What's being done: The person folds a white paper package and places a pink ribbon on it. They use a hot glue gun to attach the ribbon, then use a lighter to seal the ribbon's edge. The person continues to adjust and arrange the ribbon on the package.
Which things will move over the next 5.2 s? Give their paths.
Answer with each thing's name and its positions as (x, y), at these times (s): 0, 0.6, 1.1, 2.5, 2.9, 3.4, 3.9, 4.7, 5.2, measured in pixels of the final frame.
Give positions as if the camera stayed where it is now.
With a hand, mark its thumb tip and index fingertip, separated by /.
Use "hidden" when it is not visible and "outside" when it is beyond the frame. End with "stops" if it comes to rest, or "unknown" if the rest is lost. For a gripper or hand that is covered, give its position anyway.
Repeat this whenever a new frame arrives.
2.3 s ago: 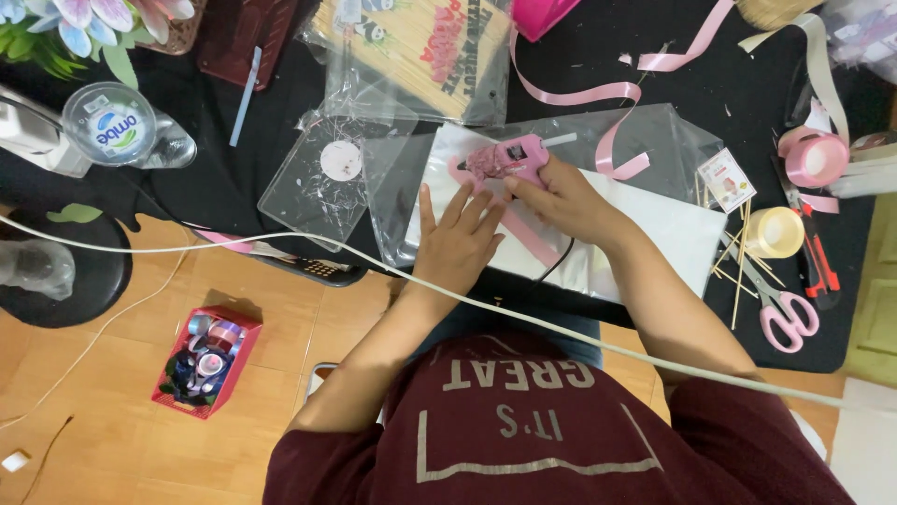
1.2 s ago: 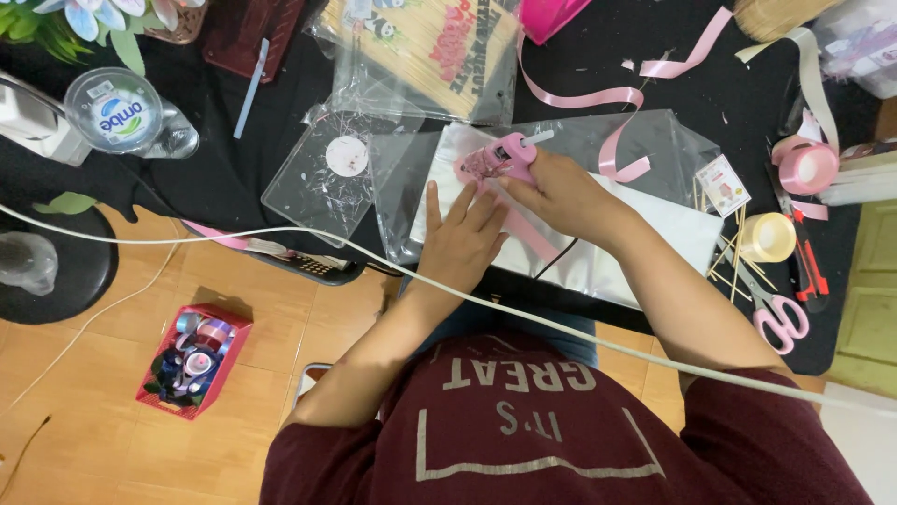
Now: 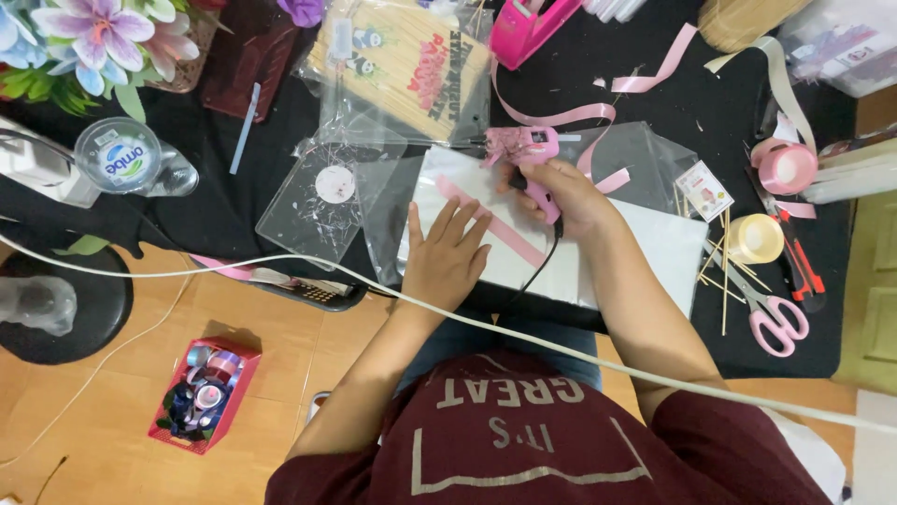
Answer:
pink hot glue gun: (528, 151) (531, 146) (462, 192) (322, 166) (316, 177) (313, 173) (311, 176) stops
left hand: (489, 244)/(487, 216) (486, 241)/(482, 210) (453, 236)/(436, 206) (312, 201)/(303, 187) (303, 215)/(298, 209) (302, 215)/(295, 192) (312, 220)/(282, 186) (311, 212)/(283, 191) (387, 240)/(370, 219)
right hand: (522, 167)/(518, 183) (522, 172)/(510, 174) (429, 237)/(449, 190) (550, 227)/(545, 201) (548, 228)/(543, 203) (544, 232)/(537, 211) (536, 236)/(528, 216) (501, 284)/(497, 262) (512, 280)/(503, 264)

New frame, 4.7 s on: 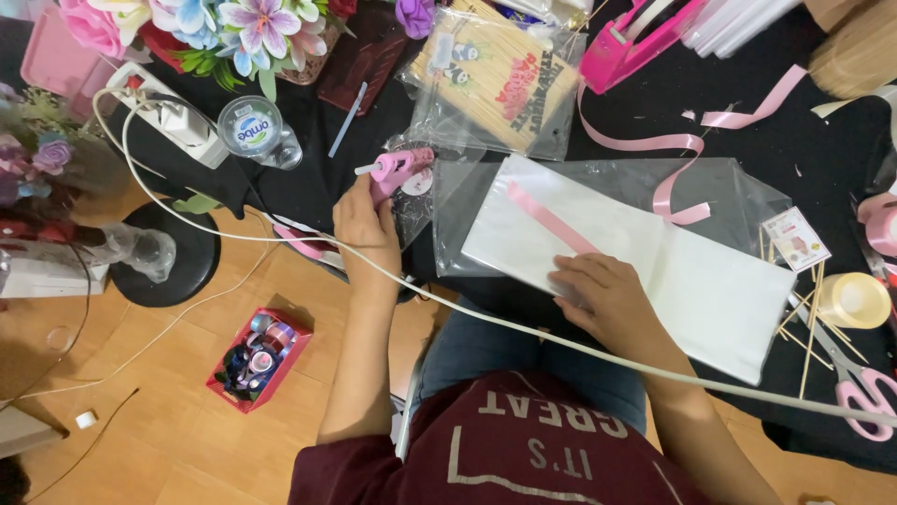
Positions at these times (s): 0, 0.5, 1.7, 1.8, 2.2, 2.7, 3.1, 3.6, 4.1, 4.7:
left hand: (387, 202)/(368, 178) (449, 239)/(437, 217) (616, 260)/(595, 261) (614, 260)/(591, 263) (615, 258)/(592, 262) (617, 250)/(599, 257) (611, 251)/(599, 256) (617, 254)/(601, 258) (616, 255)/(603, 259) (622, 253)/(612, 253)
right hand: (552, 299)/(552, 277) (563, 296)/(557, 279) (692, 284)/(689, 274) (693, 282)/(690, 273) (703, 282)/(701, 269) (694, 283)/(688, 275) (695, 289)/(689, 281) (697, 288)/(689, 280) (696, 289)/(688, 281) (681, 294)/(673, 285)

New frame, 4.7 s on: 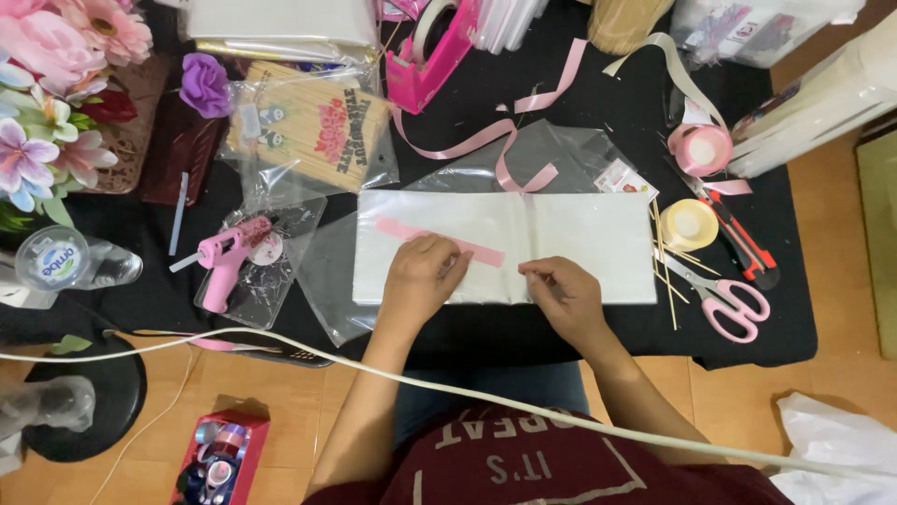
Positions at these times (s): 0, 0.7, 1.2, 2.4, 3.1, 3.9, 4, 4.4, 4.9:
long curled pink ribbon: (488, 136) (488, 136) (488, 136) (488, 136) (488, 136) (488, 136) (484, 135) (471, 148) (476, 202)
left hand: (469, 254)/(459, 257) (460, 253)/(457, 253) (455, 257)/(442, 276) (444, 245)/(444, 229) (456, 251)/(455, 244) (458, 253)/(456, 253) (459, 254)/(456, 253) (452, 252)/(449, 250) (463, 255)/(466, 247)
right hand: (530, 273)/(522, 267) (524, 272)/(517, 266) (522, 246)/(518, 238) (540, 223)/(532, 215) (520, 232)/(512, 226) (516, 219)/(511, 206) (500, 210)/(497, 194) (508, 185)/(502, 164) (542, 199)/(531, 188)

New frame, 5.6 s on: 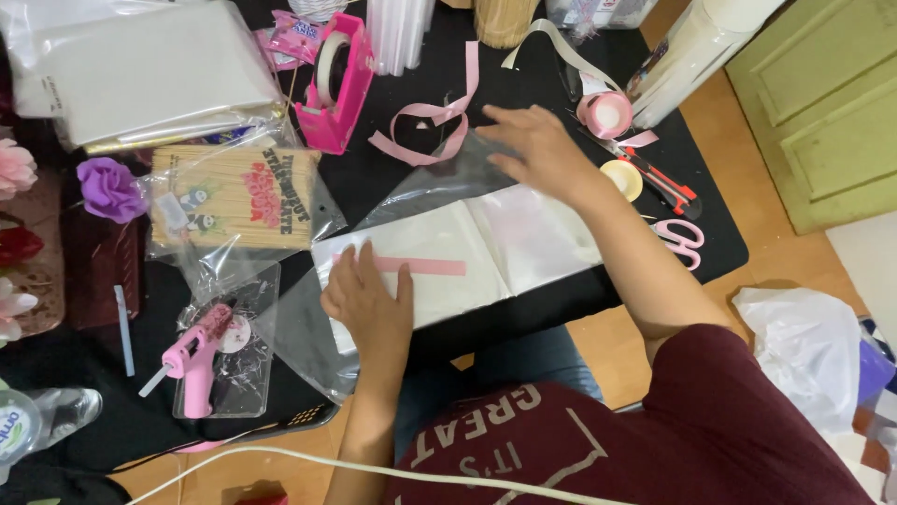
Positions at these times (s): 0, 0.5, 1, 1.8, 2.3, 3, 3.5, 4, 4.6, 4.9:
short pink ribbon strip: (404, 265) (409, 269) (400, 264) (400, 264) (411, 275) (407, 268) (411, 274) (398, 200) (382, 110) (382, 126)
pink ribbon roll: (605, 114) (605, 114) (608, 112) (546, 78) (490, 134) (481, 173) (474, 173) stops
left hand: (401, 267)/(366, 245) (403, 269)/(381, 247) (401, 268)/(382, 248) (396, 267)/(369, 248) (398, 270)/(366, 246) (401, 264)/(366, 249) (393, 252)/(383, 254) (406, 199)/(355, 167) (381, 119)/(377, 107) (382, 126)/(375, 108)
right hand: (491, 158)/(478, 133) (625, 77)/(608, 65) (602, 144)/(607, 128) (567, 103)/(561, 101) (507, 150)/(507, 148) (488, 188)/(487, 181) (484, 200)/(487, 194) (477, 182)/(453, 158) (373, 108)/(365, 81) (362, 115)/(361, 108)

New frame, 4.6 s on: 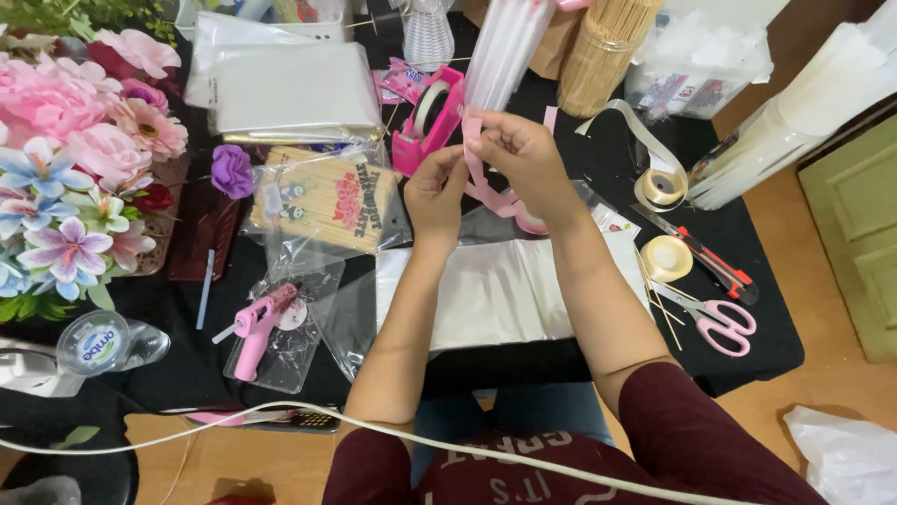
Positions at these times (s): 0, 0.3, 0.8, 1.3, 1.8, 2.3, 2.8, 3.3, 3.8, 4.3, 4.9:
short pink ribbon strip: (472, 147) (470, 160) (476, 161) (537, 126) (543, 124) (495, 155) (493, 156) (495, 164) (426, 180) (456, 197) (475, 206)
left hand: (469, 155)/(468, 145) (469, 160)/(467, 144) (472, 182)/(486, 168) (491, 193)/(496, 185) (499, 195)/(501, 189) (495, 185)/(474, 147) (487, 184)/(492, 182) (493, 188)/(495, 212) (454, 163)/(463, 161) (464, 174)/(469, 167) (467, 175)/(475, 165)
right hand: (467, 143)/(465, 122) (457, 148)/(457, 142) (480, 137)/(478, 149) (584, 76)/(578, 81) (584, 72)/(575, 85) (505, 128)/(506, 136) (503, 122)/(501, 127) (503, 131)/(502, 134) (501, 139)/(486, 140) (483, 213)/(478, 226) (472, 225)/(459, 221)

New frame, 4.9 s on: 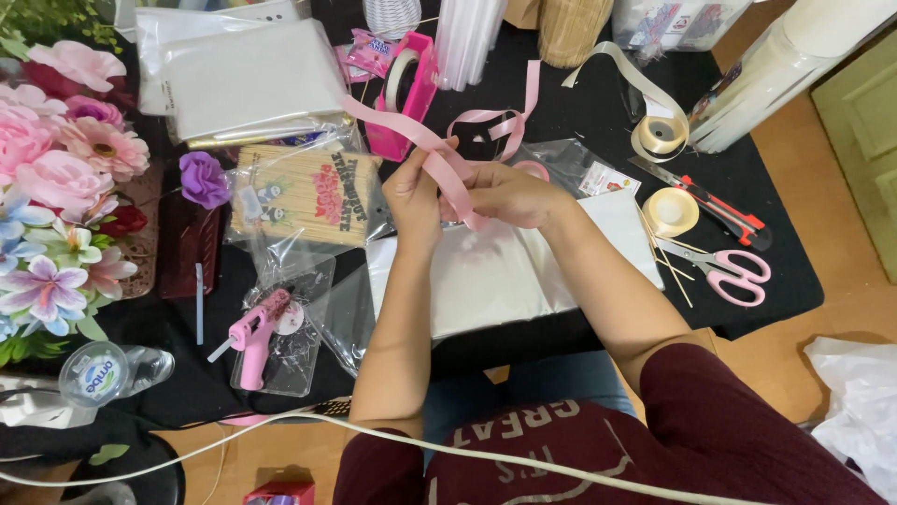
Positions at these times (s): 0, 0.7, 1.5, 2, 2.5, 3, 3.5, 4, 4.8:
short pink ribbon strip: (448, 182) (400, 158) (482, 152) (472, 170) (417, 168) (380, 166) (385, 174) (373, 176) (397, 190)
left hand: (436, 149)/(443, 138) (419, 140)/(426, 129) (461, 150)/(437, 131) (459, 148)/(461, 137) (375, 141)/(383, 139) (334, 148)/(337, 149) (345, 150)/(340, 142) (331, 154)/(327, 137) (351, 154)/(345, 137)
right hand: (446, 204)/(432, 201) (450, 175)/(451, 169) (482, 127)/(496, 88) (449, 159)/(456, 120) (450, 162)/(453, 148) (446, 203)/(441, 195) (450, 196)/(453, 205) (450, 200)/(448, 203) (453, 220)/(450, 215)

